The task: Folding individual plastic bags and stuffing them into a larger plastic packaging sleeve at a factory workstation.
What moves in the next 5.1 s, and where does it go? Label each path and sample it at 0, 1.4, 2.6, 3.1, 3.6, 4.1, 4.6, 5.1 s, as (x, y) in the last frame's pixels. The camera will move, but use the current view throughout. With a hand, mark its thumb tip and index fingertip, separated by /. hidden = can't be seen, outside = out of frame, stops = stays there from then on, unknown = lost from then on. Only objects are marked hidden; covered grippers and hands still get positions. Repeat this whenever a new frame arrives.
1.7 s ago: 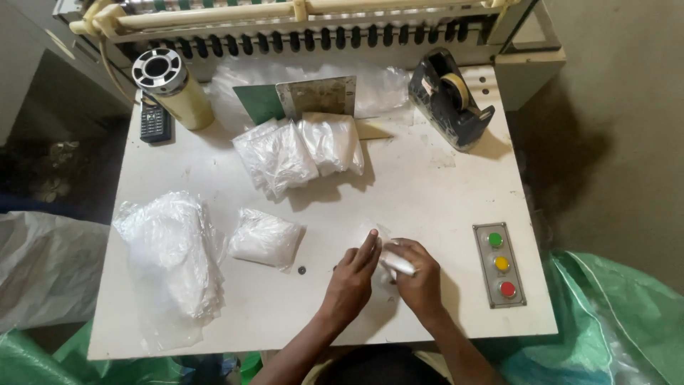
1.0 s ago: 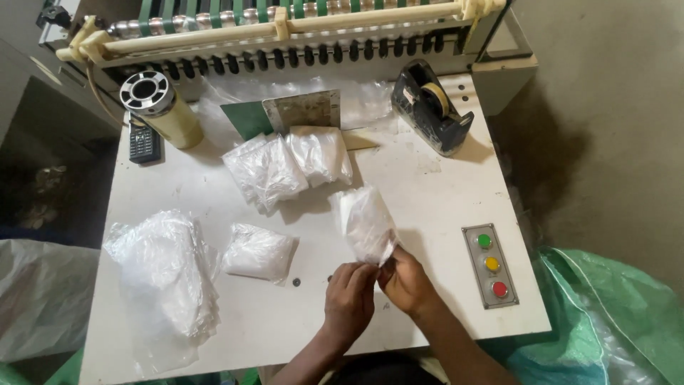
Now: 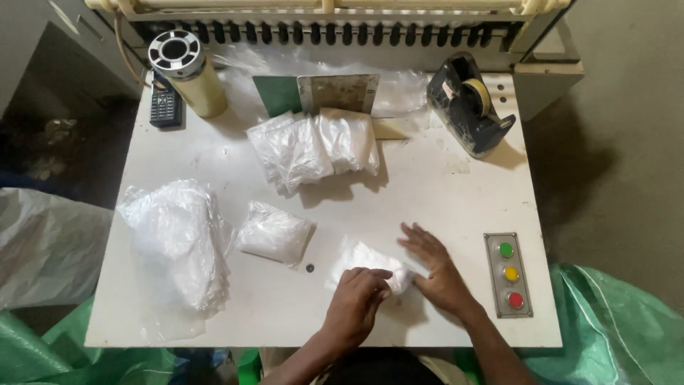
folded white bag packet: (372, 267) (324, 279) (355, 261) (366, 310) (371, 189) (336, 143) (334, 160) (421, 208)
folded white bag packet: (275, 233) (275, 233) (275, 233) (275, 233) (247, 197) (275, 137) (284, 148) (370, 193)
pile of packed bag bundles: (313, 147) (313, 147) (313, 147) (313, 147) (313, 147) (308, 148) (310, 164) (392, 210)
left hand: (385, 290)/(384, 293) (311, 288)/(311, 285) (366, 280)/(368, 278) (323, 296)/(353, 279) (257, 176)/(252, 187) (292, 142)/(272, 151) (306, 164)/(290, 157) (386, 225)/(385, 211)
right hand: (403, 273)/(395, 238) (528, 103)/(516, 105) (370, 267)/(378, 277) (368, 303)/(363, 290) (372, 178)/(374, 169) (319, 146)/(353, 135) (323, 162)/(358, 139) (424, 225)/(420, 200)

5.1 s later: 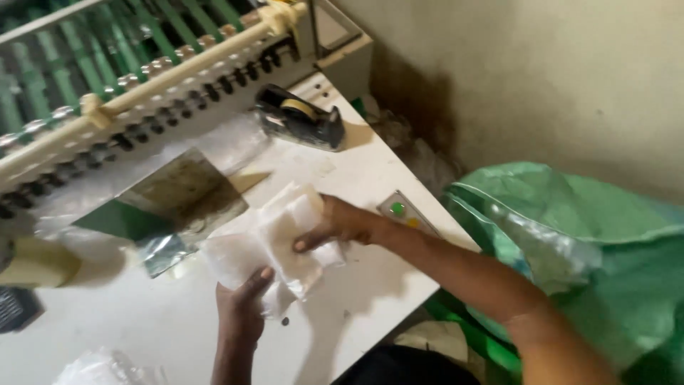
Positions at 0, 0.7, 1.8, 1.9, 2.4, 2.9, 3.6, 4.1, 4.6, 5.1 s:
pile of packed bag bundles: (276, 251) (562, 260) hidden hidden hidden hidden hidden hidden hidden hidden
stack of glossy white plastic bags: hidden hidden (80, 194) (61, 203) (140, 354) (256, 336) (243, 359) (256, 303) outside outside
stack of flat translucent plastic bags: (230, 144) (230, 144) (204, 149) (217, 146) (313, 187) stops
left hand: (270, 272)/(271, 256) (589, 312)/(562, 248) (115, 198)/(107, 213) (89, 216)/(80, 233) (184, 343)/(174, 323) outside/(178, 373) (275, 372)/outside (282, 329)/(258, 322) outside outside/(353, 346)
right hand: (299, 250)/(289, 228) (602, 267)/(633, 244) (213, 152)/(218, 141) (229, 144)/(234, 134) (292, 313)/(267, 246) (286, 306)/(294, 265) (280, 299)/(267, 270) (287, 321)/(290, 300) outside outside

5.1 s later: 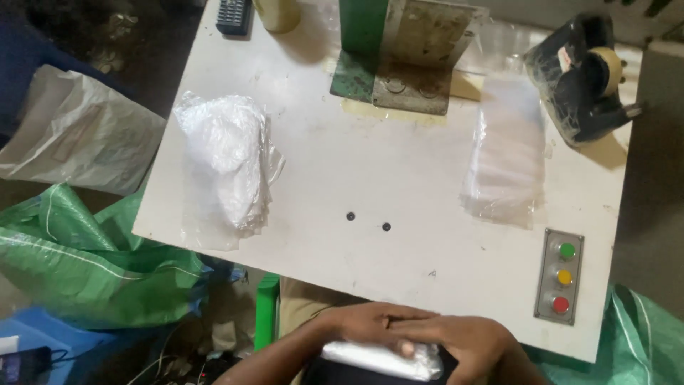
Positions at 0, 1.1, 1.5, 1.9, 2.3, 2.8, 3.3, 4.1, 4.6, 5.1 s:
stack of glossy white plastic bags: (382, 356) (435, 221) (426, 236) (511, 224) (423, 246) (511, 238) (414, 242) (412, 204) (396, 198) (361, 195)
clear plastic packaging sleeve: hidden hidden (233, 153) (388, 231) (399, 213) (377, 181) (378, 226) (405, 187) (393, 191) (361, 195)
clear plastic packaging sleeve: hidden hidden hidden hidden (388, 265) (377, 279) stops
left hand: (408, 338)/(437, 308) (244, 165)/(238, 171) (240, 165)/(239, 171) (377, 203)/(375, 213) (376, 223)/(375, 216) (335, 183)/(339, 179) (381, 229)/(371, 228) (418, 209)/(421, 208) (418, 237)/(422, 242) (372, 210)/(383, 181)
right hand: (435, 381)/(379, 324) (447, 220)/(432, 222) (435, 261)/(421, 225) (500, 229)/(508, 212) (425, 267)/(418, 238) (500, 244)/(506, 223) (426, 247)/(421, 231) (423, 223)/(425, 207) (412, 238)/(411, 230) (386, 192)/(364, 182)

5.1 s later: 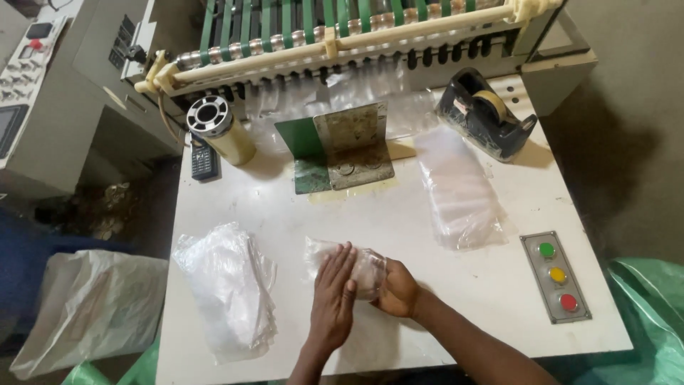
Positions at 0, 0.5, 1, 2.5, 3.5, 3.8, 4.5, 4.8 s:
stack of glossy white plastic bags: (347, 267) (334, 229) stops
stack of flat translucent plastic bags: (460, 189) (453, 192) (439, 242) (412, 279) (490, 246) (454, 281) (431, 299) (409, 314)
clear plastic packaging sleeve: (347, 267) (334, 229) stops
clear plastic packaging sleeve: (369, 337) (369, 337) (386, 295) hidden (362, 274) (423, 272) (424, 255) (418, 267)
left hand: (354, 280)/(357, 251) (374, 301)/(373, 272) (358, 292)/(360, 283) (405, 274)/(405, 272) (361, 279)/(365, 287) (367, 271)/(403, 279) (396, 294)/(398, 285) (396, 299)/(387, 296)
right hand: (368, 257)/(346, 255) (457, 182)/(485, 162) (434, 244)/(453, 232) (418, 295)/(425, 263) (492, 251)/(498, 236) (477, 300)/(461, 273) (442, 304)/(432, 279) (423, 314)/(411, 298)

